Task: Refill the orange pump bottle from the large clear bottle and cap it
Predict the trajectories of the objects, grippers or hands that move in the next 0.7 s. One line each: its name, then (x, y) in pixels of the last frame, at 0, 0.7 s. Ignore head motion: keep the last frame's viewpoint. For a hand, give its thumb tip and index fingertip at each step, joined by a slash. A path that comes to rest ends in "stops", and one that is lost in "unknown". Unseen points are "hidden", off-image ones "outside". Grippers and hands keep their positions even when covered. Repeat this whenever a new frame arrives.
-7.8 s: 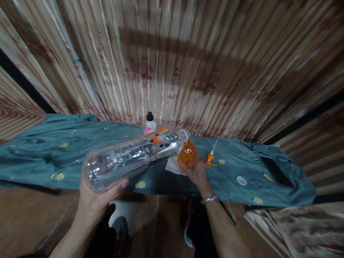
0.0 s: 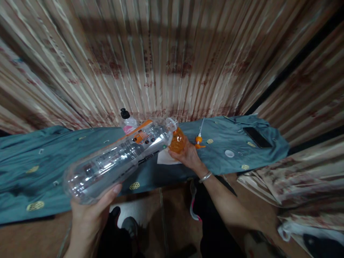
left hand: (123, 180)/(102, 158) (119, 181)/(104, 170)

